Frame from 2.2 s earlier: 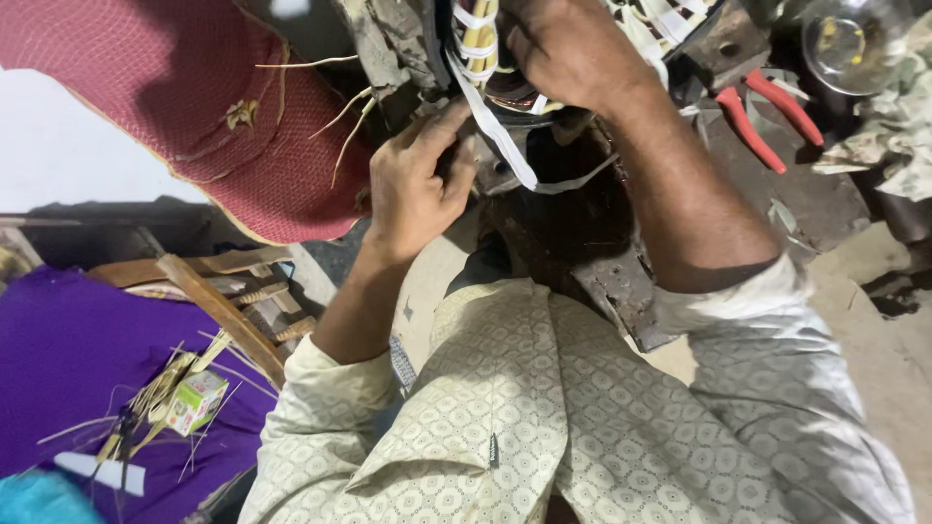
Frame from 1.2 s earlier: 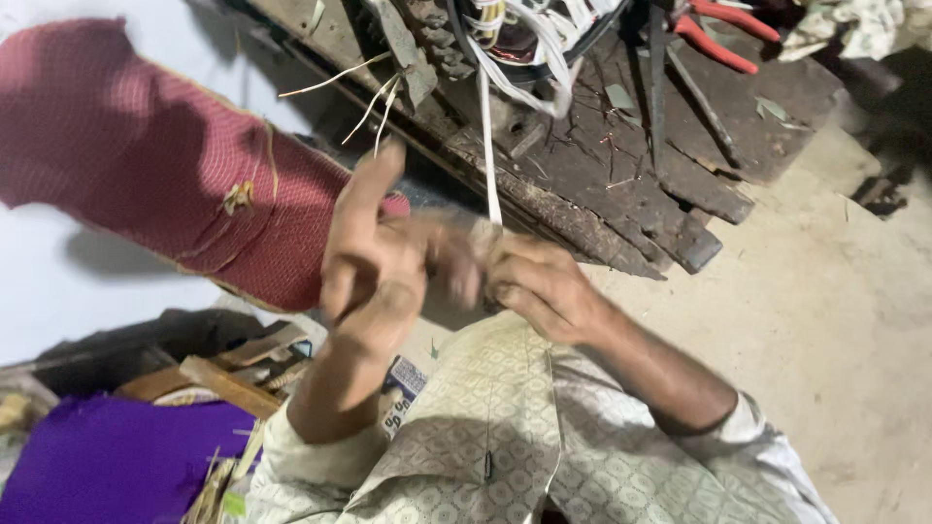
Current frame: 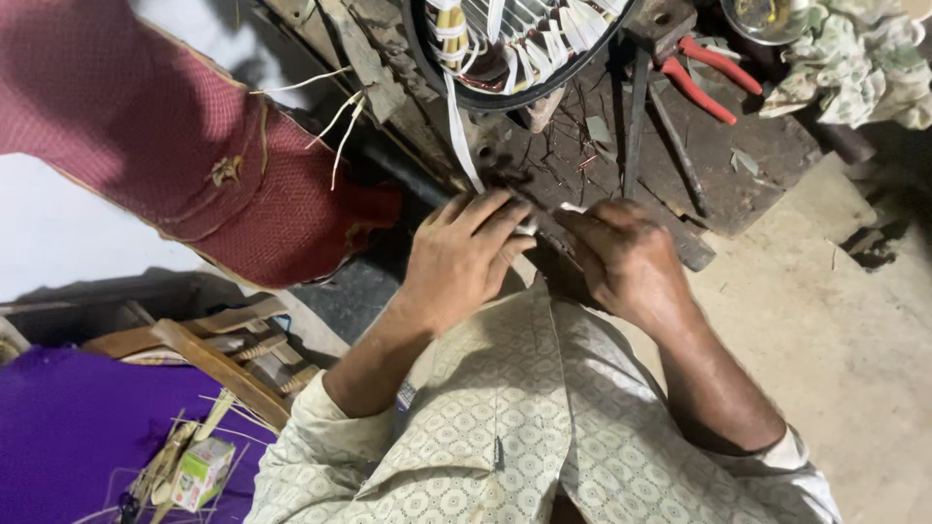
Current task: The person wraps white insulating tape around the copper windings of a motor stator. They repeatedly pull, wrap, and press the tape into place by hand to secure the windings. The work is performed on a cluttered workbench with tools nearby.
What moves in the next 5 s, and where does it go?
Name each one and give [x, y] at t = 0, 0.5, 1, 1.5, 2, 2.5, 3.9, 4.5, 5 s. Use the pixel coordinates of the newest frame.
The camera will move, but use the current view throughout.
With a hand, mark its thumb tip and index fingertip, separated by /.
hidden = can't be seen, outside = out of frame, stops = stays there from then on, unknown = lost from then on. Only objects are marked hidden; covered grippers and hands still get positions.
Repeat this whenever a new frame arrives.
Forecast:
white insulating tape strip: [469, 167] [497, 173] [512, 181] [493, 160] [504, 170] [487, 168] [511, 138] [514, 122] [449, 174]
thin copper wire needle: [590, 290] [526, 208] [508, 181] [524, 187] [516, 27] hidden hidden hidden [454, 333]
left hand: [527, 248]/[520, 211] [509, 210]/[515, 198] [501, 183]/[499, 179] [496, 200]/[498, 205] [453, 152]/[439, 139] [461, 154]/[455, 145] [501, 135]/[490, 91] [495, 111]/[493, 110] [416, 383]/[424, 390]
right hand: [575, 239]/[563, 216] [584, 184]/[567, 164] [543, 180]/[531, 169] [552, 188]/[552, 178] [545, 51]/[537, 38] [505, 69]/[505, 70] outside [491, 1]/outside [467, 259]/[451, 243]

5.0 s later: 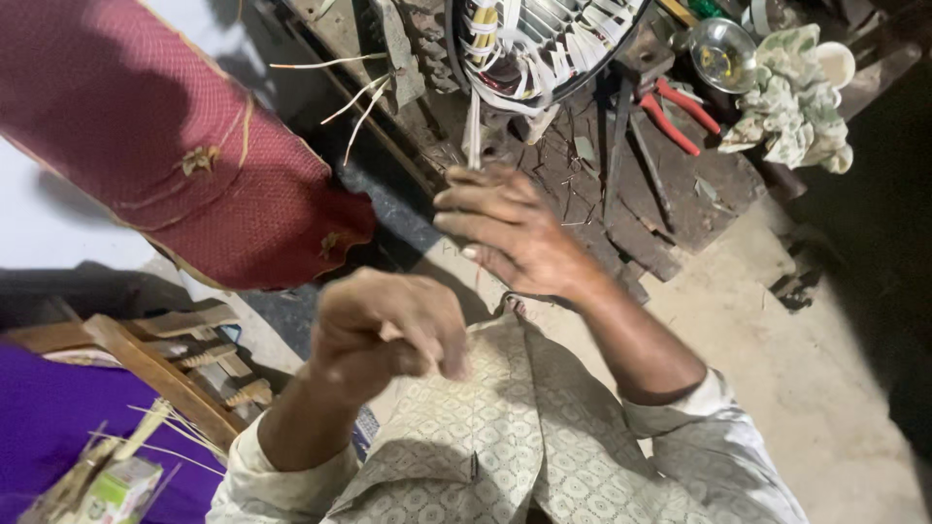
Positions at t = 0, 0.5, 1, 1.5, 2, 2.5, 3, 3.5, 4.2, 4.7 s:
white insulating tape strip: [473, 146] [490, 238] [530, 179] [514, 163] [531, 155] [499, 166] [495, 146] [502, 119] [492, 153] [525, 169]
thin copper wire needle: [475, 284] [493, 354] [522, 273] [548, 199] [546, 110] [544, 33] hidden hidden [471, 175] hidden
left hand: [434, 329]/[441, 337] [484, 246]/[490, 224] [502, 271]/[515, 244] [499, 221]/[501, 209] [498, 134]/[472, 127] [468, 142]/[468, 145] [433, 127]/[441, 127] [486, 126]/[490, 103] [465, 194]/[483, 178] [461, 273]/[458, 260]
right hand: [471, 238]/[457, 222] [578, 334]/[544, 359] [574, 274]/[547, 288] [568, 225]/[559, 218] [594, 82]/[594, 63] [535, 87]/[539, 82] [538, 58]/[532, 63] [501, 57]/[501, 47] [491, 253]/[480, 245] [552, 235]/[548, 233]

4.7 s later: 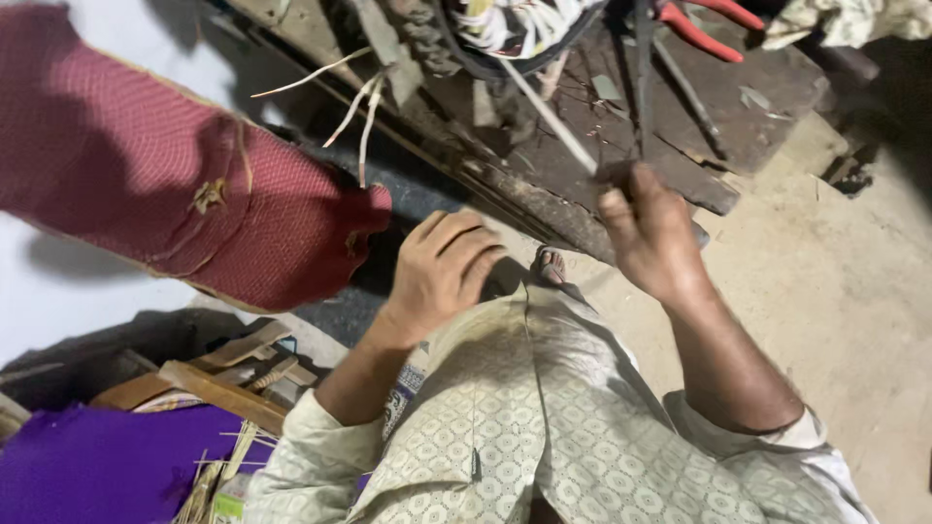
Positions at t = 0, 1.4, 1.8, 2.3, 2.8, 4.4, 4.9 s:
white insulating tape strip: [561, 131] [552, 57] [552, 72] [534, 94] [535, 89] [537, 67] [548, 86]
left hand: [512, 257]/[506, 245] [523, 96]/[536, 58] [515, 102]/[528, 75] [489, 115]/[499, 95] [497, 112]/[504, 98] [512, 92]/[502, 80] [527, 102]/[521, 90]
right hand: [607, 197]/[600, 195] [586, 20]/outside [578, 50]/[581, 16] [578, 56]/[569, 56] [582, 24]/[585, 25] [490, 14]/[481, 5] outside

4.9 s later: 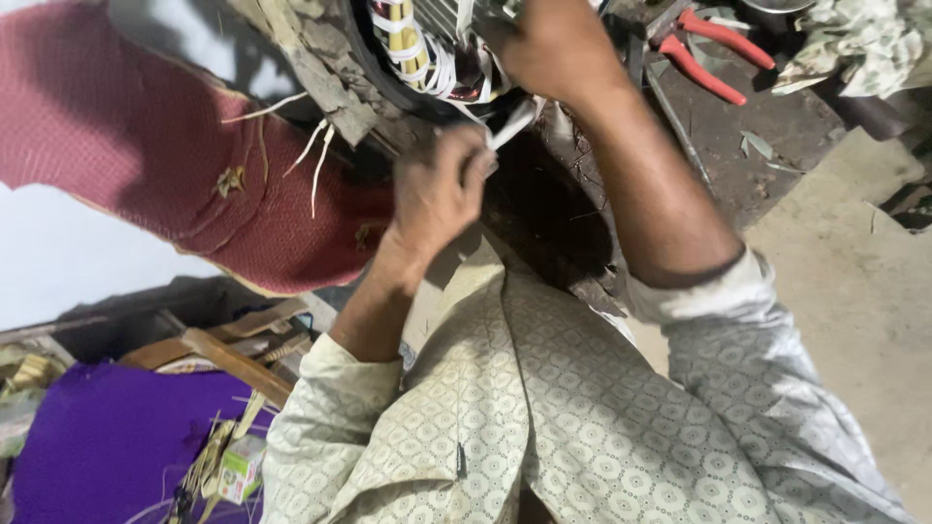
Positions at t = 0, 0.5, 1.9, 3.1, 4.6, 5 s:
white insulating tape strip: [502, 134] [467, 187] [478, 176] [572, 196] [524, 142] [521, 129]
left hand: [481, 148]/[473, 137] [508, 399]/[507, 402] [517, 292]/[508, 289] [537, 194]/[550, 153] [494, 164]/[517, 136] [491, 183]/[505, 134]
right hand: [485, 24]/outside [515, 204]/[479, 166] [518, 211]/[506, 212] [609, 248]/[599, 236] [528, 157]/[540, 180] [524, 162]/[536, 163]

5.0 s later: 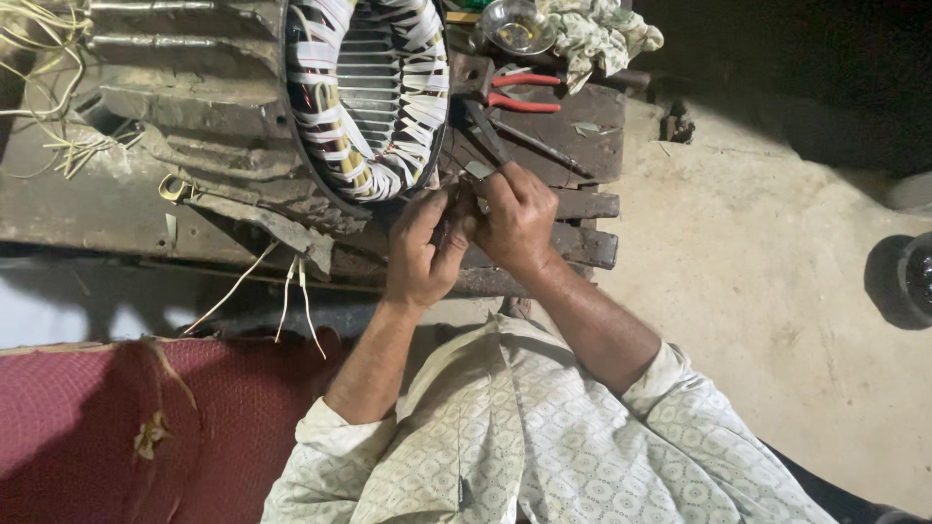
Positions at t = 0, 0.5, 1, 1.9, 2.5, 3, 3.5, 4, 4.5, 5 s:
white insulating tape strip: [463, 178] [499, 148] [518, 134] [547, 139] [528, 211] [531, 299] [511, 309] [455, 263] [487, 282] [477, 267]
left hand: [470, 220]/[458, 185] [486, 230]/[469, 177] [538, 216]/[510, 137] [526, 196]/[515, 161] [516, 232]/[512, 214] [512, 296]/[512, 269] [502, 303]/[498, 290] [498, 306]/[492, 289] [518, 275]/[512, 262] unknown
right hand: [473, 204]/[486, 195] [511, 152]/[526, 159] [527, 158]/[545, 148] [588, 105]/[607, 132] [723, 71]/[727, 99] [517, 235]/[507, 229] [528, 254]/[502, 250] [518, 176]/[518, 174] [477, 236]/[458, 215] [431, 225]/[419, 201]

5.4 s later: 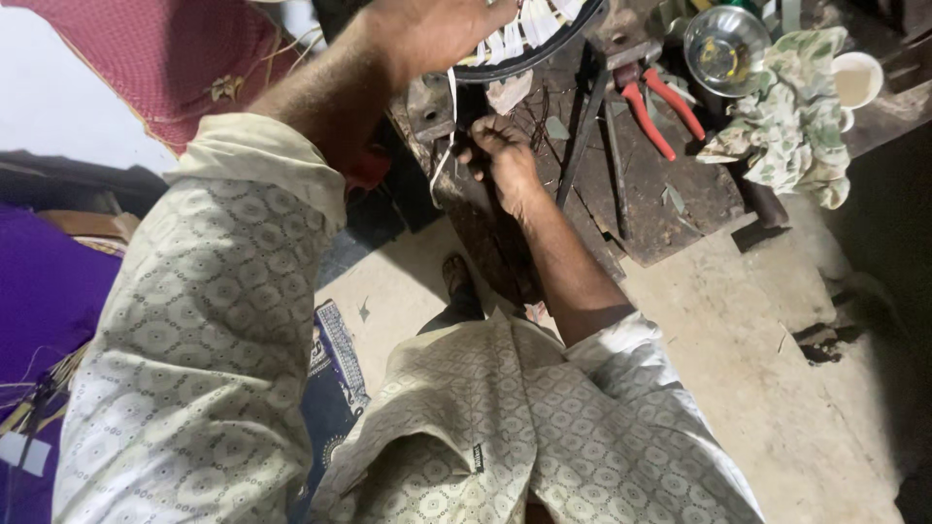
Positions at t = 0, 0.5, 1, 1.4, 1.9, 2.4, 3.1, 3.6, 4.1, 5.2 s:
white insulating tape strip: [438, 177] [449, 164] [434, 153] [445, 136] [439, 116] [433, 90] [416, 78] [419, 101] [414, 97] [421, 87]
right hand: [467, 120]/[463, 118] [457, 142]/[451, 131] [474, 171]/[471, 158] [435, 157]/[434, 150] [456, 165]/[458, 154] [425, 155]/[435, 146] [441, 54]/[435, 43] [429, 133]/[435, 118] [452, 91]/[450, 94] outside

